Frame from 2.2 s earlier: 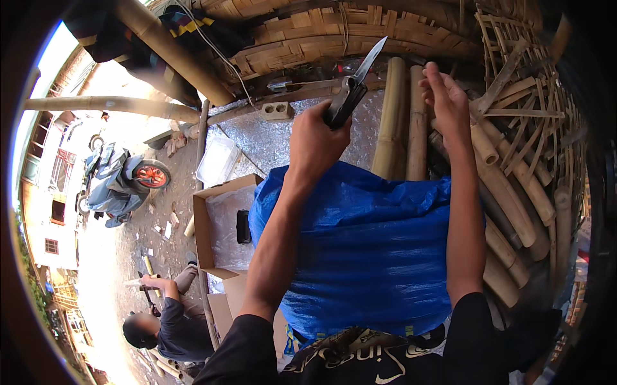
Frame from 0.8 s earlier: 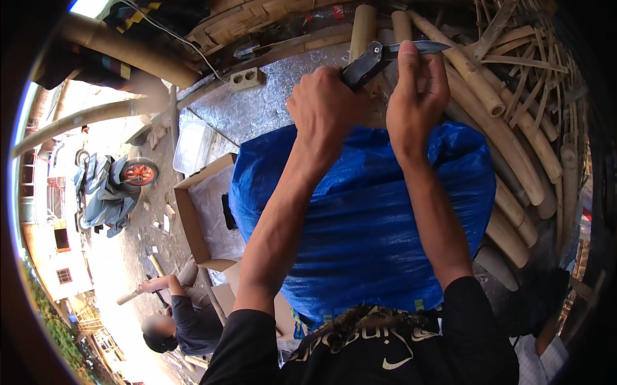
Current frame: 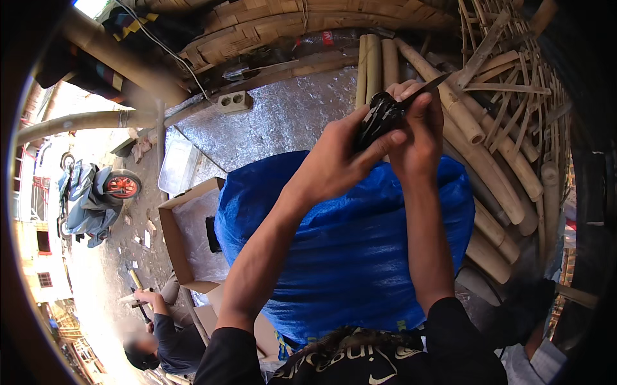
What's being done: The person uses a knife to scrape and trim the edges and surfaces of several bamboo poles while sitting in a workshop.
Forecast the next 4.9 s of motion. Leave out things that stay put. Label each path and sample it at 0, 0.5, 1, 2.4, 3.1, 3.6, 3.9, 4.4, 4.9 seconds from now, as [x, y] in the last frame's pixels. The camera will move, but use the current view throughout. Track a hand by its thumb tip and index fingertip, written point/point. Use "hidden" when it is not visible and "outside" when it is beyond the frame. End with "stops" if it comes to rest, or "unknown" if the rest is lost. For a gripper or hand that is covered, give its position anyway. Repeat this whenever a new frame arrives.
black multitool knife: [381, 117] [390, 129] [386, 123] [370, 115] [377, 125] [326, 117] [335, 116] [322, 120] [323, 115]
left hand: [397, 143]/[380, 135] [382, 148]/[368, 125] [385, 139]/[365, 128] [374, 128]/[349, 128] [389, 133]/[365, 145] [314, 78]/[335, 110] [317, 80]/[344, 116] [293, 78]/[329, 106] [302, 78]/[331, 113]
right hand: [427, 98]/[403, 98] [421, 119]/[413, 111] [416, 101]/[398, 97] [418, 89]/[393, 82] [413, 85]/[393, 96] [323, 148]/[333, 125] [333, 151]/[343, 131] [329, 161]/[335, 131] [344, 146]/[347, 113]

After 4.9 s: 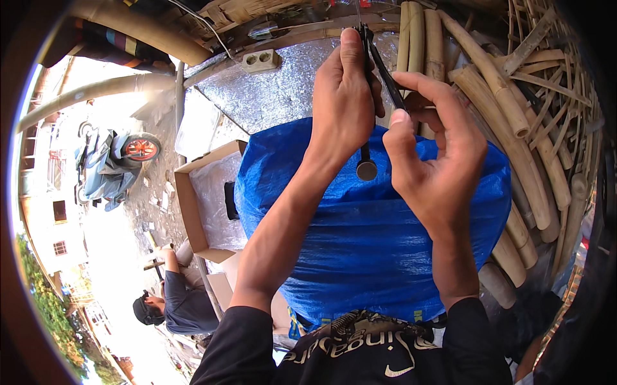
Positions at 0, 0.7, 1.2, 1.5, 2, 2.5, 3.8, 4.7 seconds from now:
black multitool knife: [372, 77] [374, 81] [377, 73] [369, 76] [368, 77] [414, 104] [411, 94] [412, 101]
left hand: [347, 32]/[378, 77] [360, 28]/[379, 85] [350, 27]/[390, 68] [339, 24]/[387, 89] [335, 21]/[386, 83] [398, 54]/[406, 125] [393, 51]/[398, 123] [400, 56]/[402, 122]
right hand: [396, 117]/[403, 79] [455, 84]/[432, 64] [410, 98]/[421, 73] [406, 93]/[401, 72] [420, 90]/[414, 70] [422, 116]/[414, 130] [431, 85]/[415, 110] [425, 102]/[417, 127]

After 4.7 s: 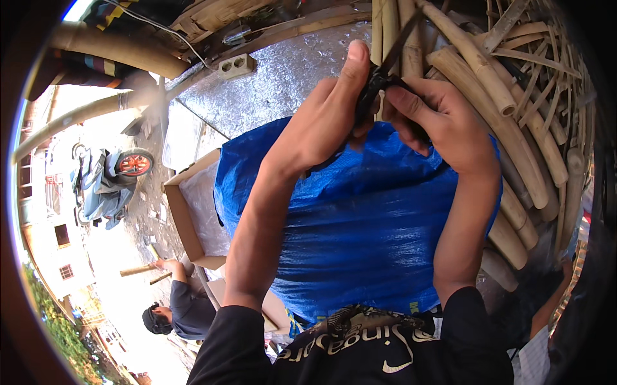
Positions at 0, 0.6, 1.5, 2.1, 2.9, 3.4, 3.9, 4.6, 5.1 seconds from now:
black multitool knife: [374, 91] [396, 74] [398, 85] [375, 77] [358, 71] [346, 68] [361, 53] [376, 69] [371, 69]
left hand: [353, 46]/[369, 114] [398, 86]/[388, 115] [378, 57]/[407, 113] [356, 48]/[388, 94] [318, 37]/[371, 76] [305, 34]/[371, 59] [349, 64]/[353, 44] [364, 63]/[354, 45] [345, 39]/[349, 36]
right hand: [388, 91]/[384, 118] [424, 68]/[418, 114] [425, 58]/[417, 94] [405, 53]/[410, 86] [369, 84]/[377, 84] [353, 101]/[368, 83] [371, 78]/[369, 65] [394, 62]/[364, 65] [405, 67]/[358, 84]

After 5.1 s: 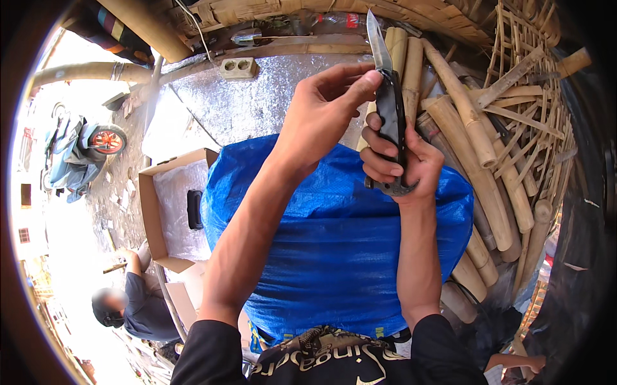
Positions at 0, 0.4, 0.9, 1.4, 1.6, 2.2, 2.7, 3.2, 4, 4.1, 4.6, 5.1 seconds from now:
black multitool knife: [389, 111] [421, 127] [387, 124] [377, 131] [382, 132] [392, 145] [423, 145] [422, 136] [415, 138] [413, 134] [419, 117] [407, 117]
thick grooved bamboo pole: [395, 50] [395, 50] [395, 50] [395, 50] [395, 50] [395, 50] [395, 50] [395, 50] [384, 98] [387, 99] [397, 62] [387, 91]
left hand: [379, 78]/[375, 73] [383, 72]/[399, 71] [383, 81]/[378, 93] [371, 82]/[360, 100] [373, 85]/[362, 100] [343, 84]/[297, 69] [338, 86]/[308, 83] [339, 87]/[315, 87] [400, 92]/[375, 99] [398, 95]/[375, 104] [400, 37]/[382, 42] [391, 33]/[367, 35]
right hand: [418, 115]/[374, 121] [435, 139]/[412, 170] [416, 130]/[382, 164] [405, 121]/[377, 162] [409, 124]/[384, 164] [381, 121]/[379, 139] [407, 121]/[418, 143] [414, 120]/[421, 141] [398, 133]/[399, 141] [391, 136]/[392, 143] [393, 120]/[397, 127] [370, 148]/[378, 128]

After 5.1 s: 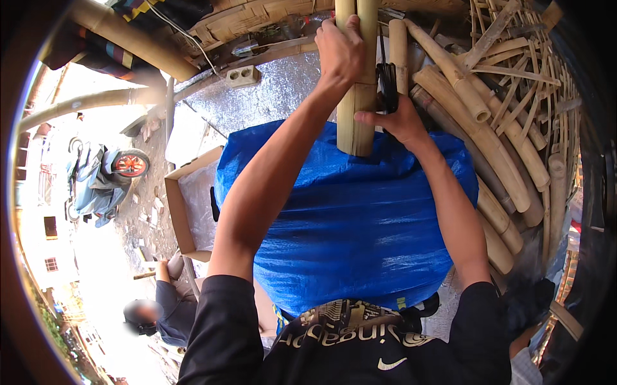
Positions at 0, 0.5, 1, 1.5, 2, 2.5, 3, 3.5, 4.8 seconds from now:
black multitool knife: [388, 87] [396, 86] [394, 92] [406, 90] [411, 93] [421, 59] [445, 12] [453, 17] hidden
thick grooved bamboo pole: [358, 65] [354, 58] [340, 9] outside [347, 12] [359, 23] [375, 37] [383, 46] [390, 58]
left hand: [355, 19]/[340, 26] [335, 19]/[330, 30] outside/[338, 10] outside [343, 24]/[344, 18] [355, 26]/[355, 23] [379, 41]/[367, 42] [379, 48]/[378, 52] [414, 82]/[408, 70]
right hand: [359, 120]/[366, 103] [360, 115]/[378, 103] [365, 129]/[367, 106] [376, 101]/[386, 104] [407, 80]/[405, 95] [419, 68]/[437, 66] [443, 20]/[463, 16] [448, 26]/[471, 23] unknown

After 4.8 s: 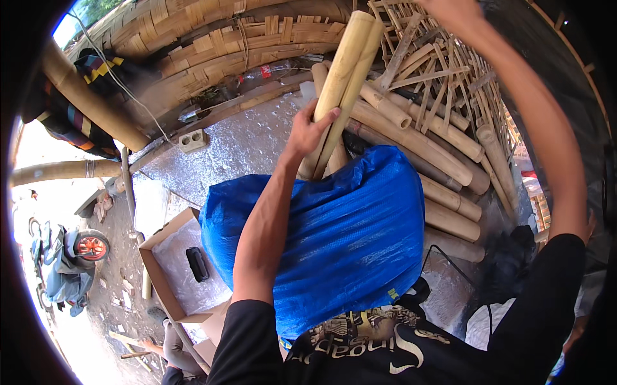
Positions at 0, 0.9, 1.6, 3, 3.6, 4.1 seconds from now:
black multitool knife: hidden [432, 59] [429, 65] [383, 100] [356, 79] [329, 79]
thick grooved bamboo pole: [339, 96] [349, 75] [341, 72] [296, 69] [307, 71] [296, 56]
left hand: [362, 111]/[355, 103] [350, 93]/[338, 70] [336, 83]/[328, 64] [306, 80]/[268, 45] [319, 87]/[297, 65] [321, 77]/[296, 67]
right hand: [453, 3]/outside [415, 18]/[421, 57] [420, 17]/[416, 63] [375, 53]/[367, 99] [338, 20]/[339, 78] [313, 27]/[317, 87]

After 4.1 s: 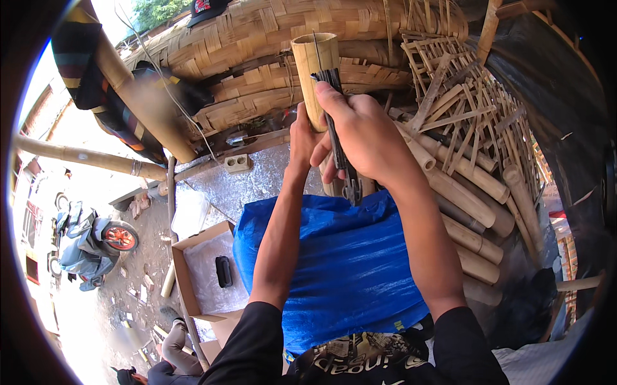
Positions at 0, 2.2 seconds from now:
black multitool knife: [335, 125] [282, 114]
slim tapered bamboo pole: [415, 147] [400, 129]
left hand: [337, 121]/[317, 111] [280, 101]/[294, 131]
right hand: [322, 85]/[327, 132] [414, 164]/[424, 156]

